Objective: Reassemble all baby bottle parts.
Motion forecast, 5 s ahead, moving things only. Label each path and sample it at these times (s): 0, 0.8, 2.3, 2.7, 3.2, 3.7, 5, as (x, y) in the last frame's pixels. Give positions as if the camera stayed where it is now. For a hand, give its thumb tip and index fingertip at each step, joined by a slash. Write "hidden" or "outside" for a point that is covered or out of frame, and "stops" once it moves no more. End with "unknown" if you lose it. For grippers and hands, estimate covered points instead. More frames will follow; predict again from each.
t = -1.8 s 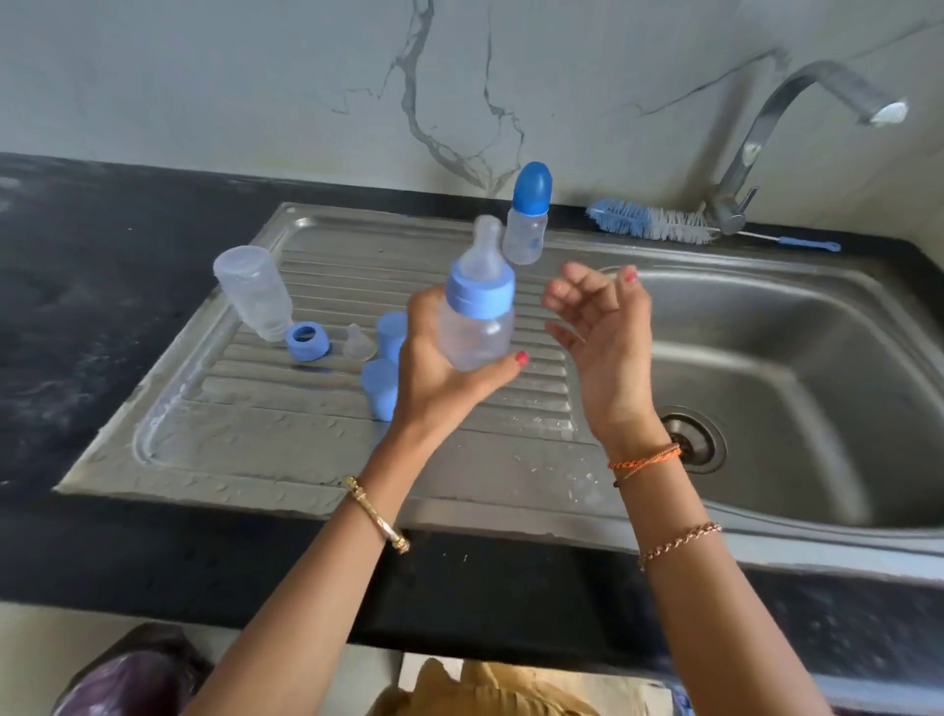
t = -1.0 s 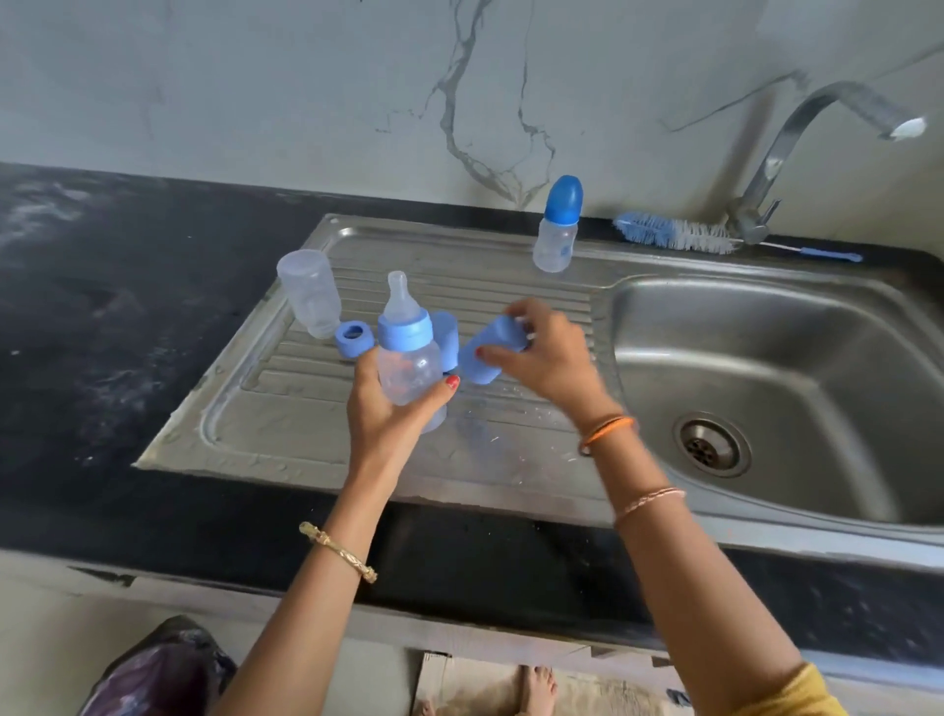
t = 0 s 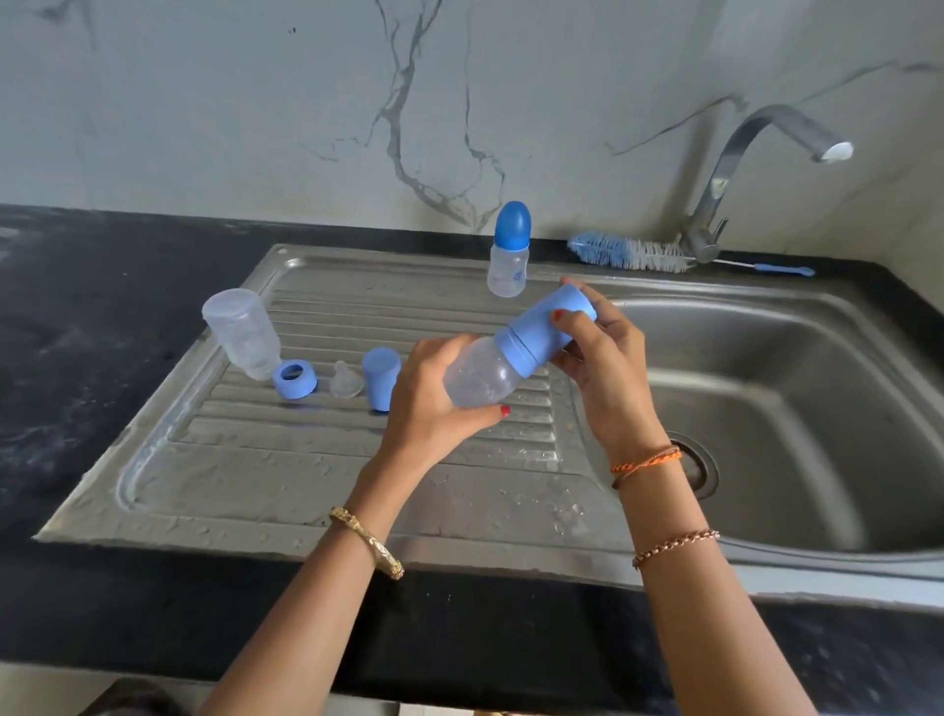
clear baby bottle with blue collar and nipple: (484, 371) (493, 346) (447, 244) (441, 262) (445, 265) stops
light blue bottle cap: (555, 320) (564, 295) (441, 180) (437, 211) (444, 214) (453, 216) (450, 206)
left hand: (503, 408)/(481, 343) (511, 372)/(486, 319) (457, 259)/(451, 227) (449, 265)/(437, 245) (452, 261)/(439, 244) (456, 265)/(447, 242) (221, 379)/(205, 335)
right hand: (551, 314)/(556, 281) (542, 288)/(567, 261) (444, 265)/(460, 224) (439, 276)/(451, 240) (439, 279)/(456, 248) (457, 297)/(475, 252) (212, 347)/(229, 275)

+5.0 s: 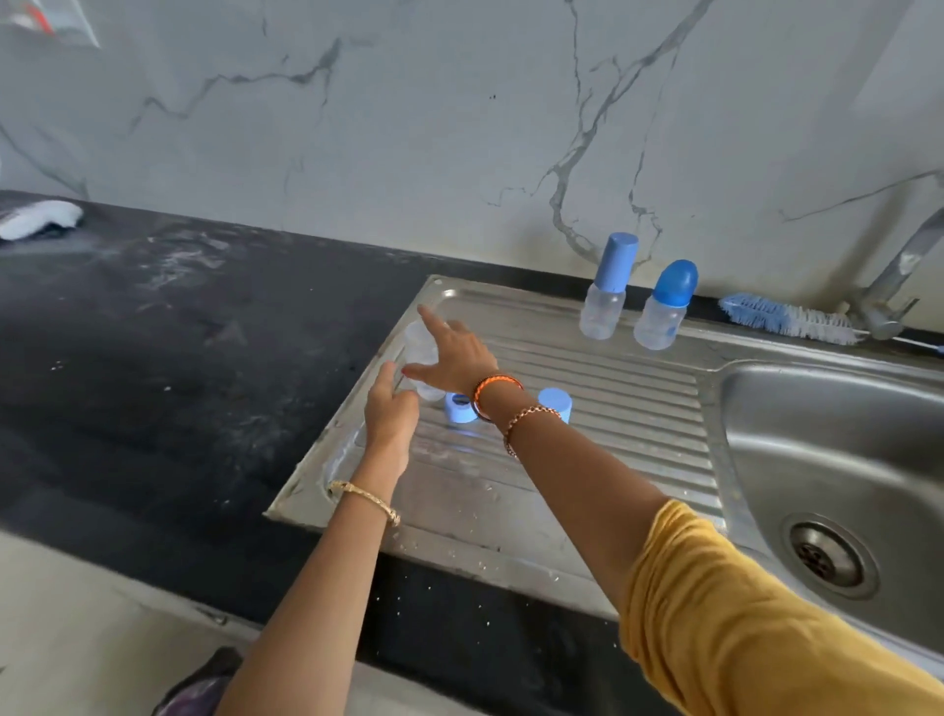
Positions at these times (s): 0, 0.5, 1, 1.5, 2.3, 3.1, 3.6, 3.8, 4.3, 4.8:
clear baby bottle body: (422, 354) (637, 318) (787, 395) (678, 376) (450, 424) (424, 444) stops
blue screw collar ring: (460, 407) (460, 407) (460, 407) (460, 407) (460, 407) (464, 381) (673, 439) (607, 461) (518, 472) (519, 468)
clear silicone nipple: hidden (512, 414) (512, 414) (512, 414) (512, 414) (512, 414) (512, 414) (512, 414) (512, 414) (503, 386)
left hand: (408, 398)/(395, 355) (534, 357)/(523, 334) (687, 389)/(674, 387) (660, 354)/(672, 371) (481, 438)/(441, 418) (484, 446)/(396, 403) (591, 441)/(603, 448) (587, 436)/(626, 459) (511, 444)/(523, 455) (513, 445)/(522, 453)
right hand: (404, 368)/(422, 305) (652, 310)/(679, 310) (780, 383)/(837, 376) (673, 392)/(710, 384) (537, 401)/(516, 370) (458, 384)/(448, 360) (666, 440)/(677, 421) (605, 475)/(609, 408) (519, 386)/(511, 371) (502, 371)/(505, 368)

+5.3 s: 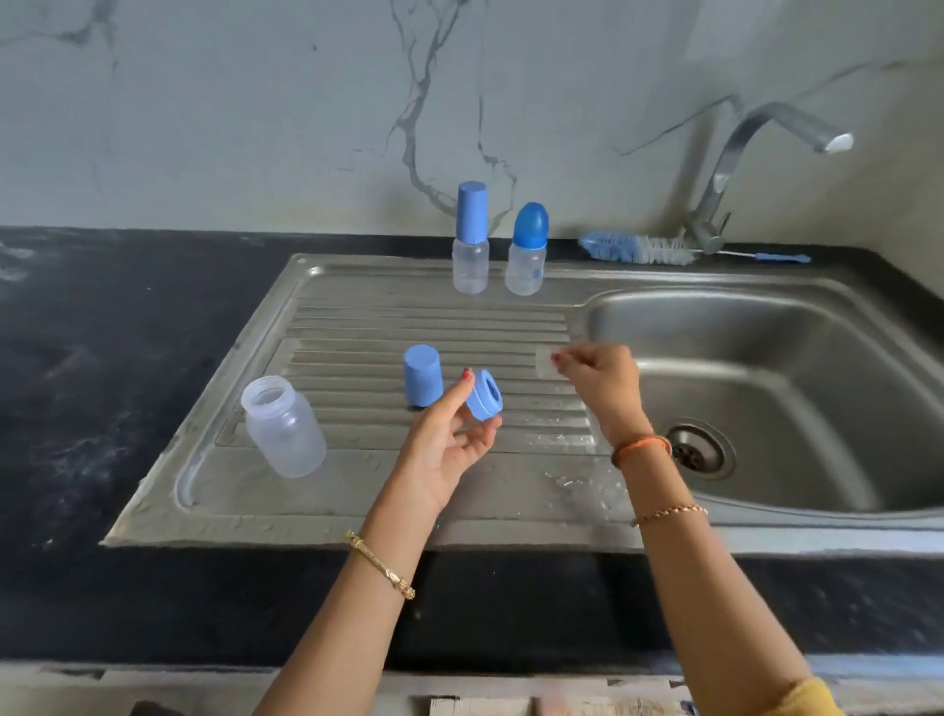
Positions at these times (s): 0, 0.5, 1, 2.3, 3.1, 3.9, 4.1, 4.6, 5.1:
blue screw collar ring: (484, 394) (501, 386) (515, 368) (553, 349) (559, 341) (558, 348) (562, 348) (567, 338) (559, 346)
clear silicone nipple: (549, 362) (551, 371) (546, 358) (550, 353) (556, 342) (554, 349) (559, 351) (562, 339) (556, 346)
left hand: (476, 372)/(484, 382) (506, 378)/(499, 367) (526, 390)/(519, 345) (538, 347)/(545, 341) (544, 355)/(559, 321) (536, 346)/(552, 324) (545, 344)/(557, 322) (561, 348)/(556, 320) (549, 348)/(554, 320)
right hand: (552, 360)/(553, 366) (557, 361)/(551, 360) (552, 347)/(544, 340) (550, 346)/(542, 344) (556, 358)/(545, 333) (556, 345)/(544, 336) (559, 346)/(548, 339) (562, 345)/(554, 335) (552, 361)/(544, 338)

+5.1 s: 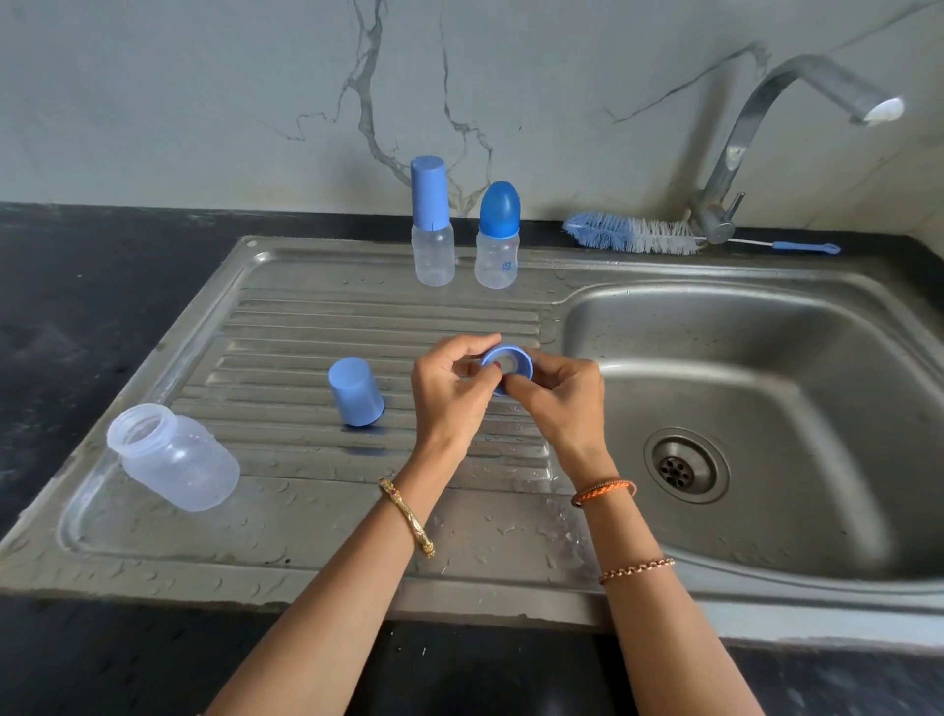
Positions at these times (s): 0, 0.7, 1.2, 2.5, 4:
clear baby bottle body: (174, 458) (174, 458) (174, 458) (191, 443) (469, 416)
blue screw collar ring: (506, 368) (503, 356) (528, 323) (250, 407) (498, 366)
clear silicone nipple: (506, 365) (503, 359) (528, 329) (287, 392) (509, 338)
left hand: (498, 366)/(503, 334) (494, 352)/(506, 342) (399, 373)/(416, 364) (237, 460)/(177, 431) (519, 436)/(476, 379)
right hand: (502, 381)/(494, 353) (518, 343)/(491, 373) (492, 338)/(487, 343) (230, 429)/(266, 390) (435, 378)/(484, 307)

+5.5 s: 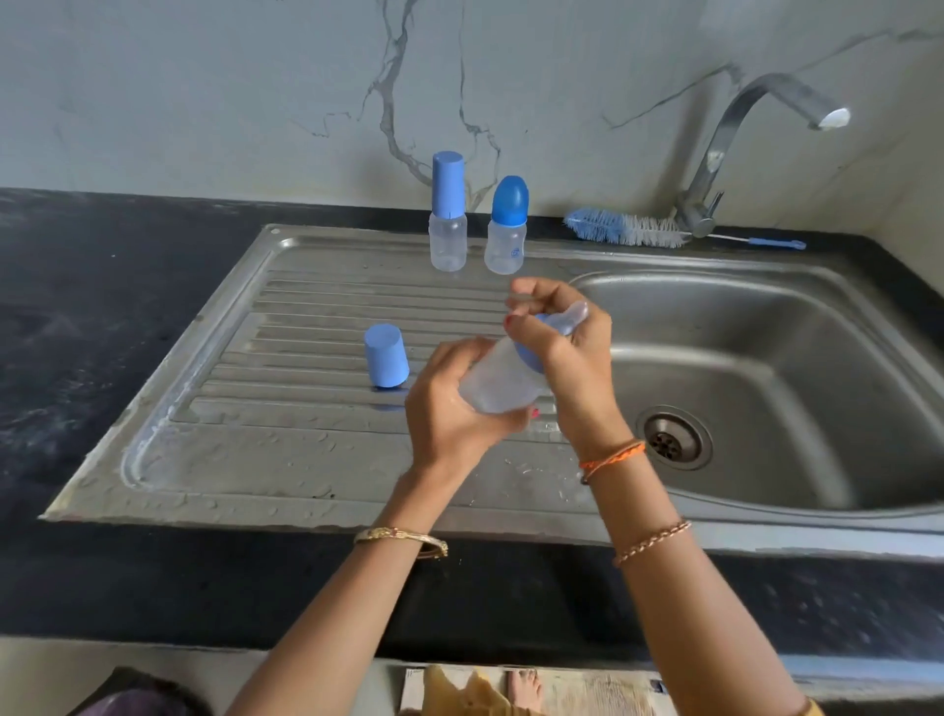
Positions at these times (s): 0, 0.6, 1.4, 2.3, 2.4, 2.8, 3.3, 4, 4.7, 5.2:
clear baby bottle body: (501, 378) (509, 392) (479, 409) (348, 392) (333, 396) (382, 375) (477, 343) (506, 328) (536, 333) (524, 331)
blue screw collar ring: (538, 343) (540, 340) (500, 359) (345, 354) (331, 356) (356, 336) (476, 307) (536, 304) (569, 316) (554, 310)
clear silicone nipple: (566, 319) (552, 314) (508, 339) (341, 323) (326, 327) (338, 311) (474, 281) hidden hidden hidden
light blue bottle cap: (386, 356) (386, 356) (386, 356) (386, 356) (386, 356) (446, 315) (583, 282) (570, 263) (609, 290) (590, 278)
left hand: (544, 406)/(503, 351) (556, 416)/(532, 369) (520, 429)/(504, 371) (393, 401)/(352, 381) (375, 402)/(331, 379) (422, 381)/(383, 354) (514, 357)/(478, 325) (516, 352)/(501, 317) (537, 362)/(527, 318) (552, 358)/(528, 317)
right hand: (506, 325)/(501, 291) (488, 344)/(504, 340) (459, 363)/(476, 351) (388, 294)/(389, 291) (371, 326)/(395, 294) (423, 315)/(445, 291) (560, 271)/(588, 252) (552, 271)/(574, 238) (585, 286)/(612, 269) (591, 261)/(588, 247)

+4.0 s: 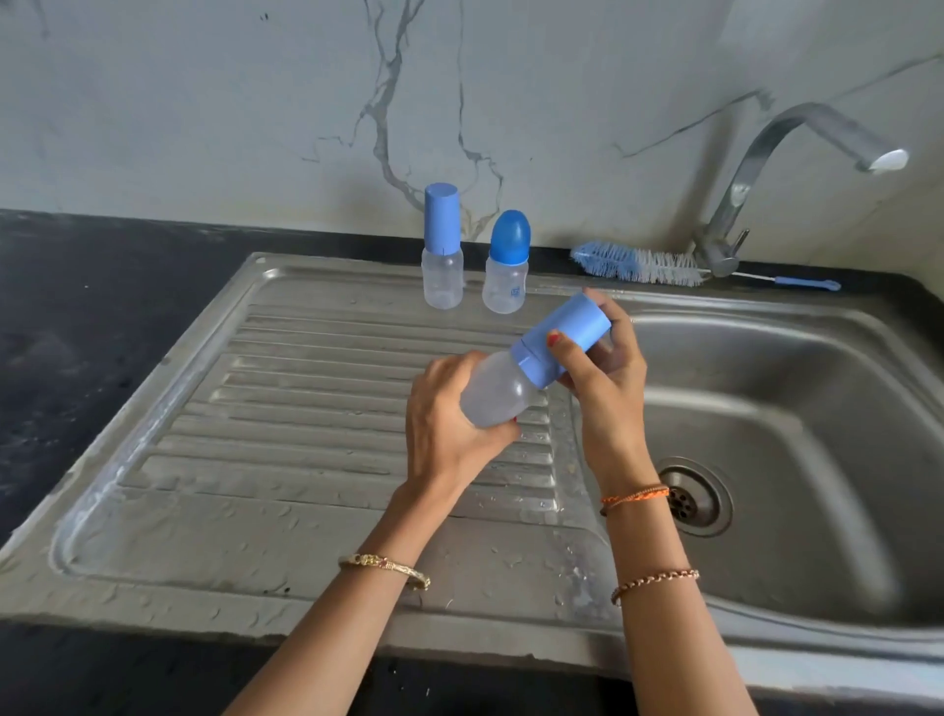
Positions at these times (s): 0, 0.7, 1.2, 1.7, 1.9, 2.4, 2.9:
clear baby bottle body: (497, 390) (531, 397) (518, 394) (477, 384) (444, 371) (374, 289) (383, 275)
blue screw collar ring: (533, 363) (569, 378) (553, 372) (475, 335) (436, 326) (377, 272) (382, 250)
light blue bottle cap: (569, 331) (615, 360) (593, 345) (472, 284) (425, 278) (372, 235) (376, 214)
left hand: (508, 419)/(493, 377) (531, 431)/(522, 380) (549, 429)/(523, 377) (496, 378)/(479, 346) (442, 368)/(447, 341) (388, 276)/(376, 258) (388, 258)/(376, 242)
right hand: (549, 336)/(576, 295) (588, 351)/(621, 331) (595, 326)/(593, 301) (504, 389)/(484, 357) (463, 380)/(459, 337) (389, 293)/(399, 278) (406, 300)/(410, 270)

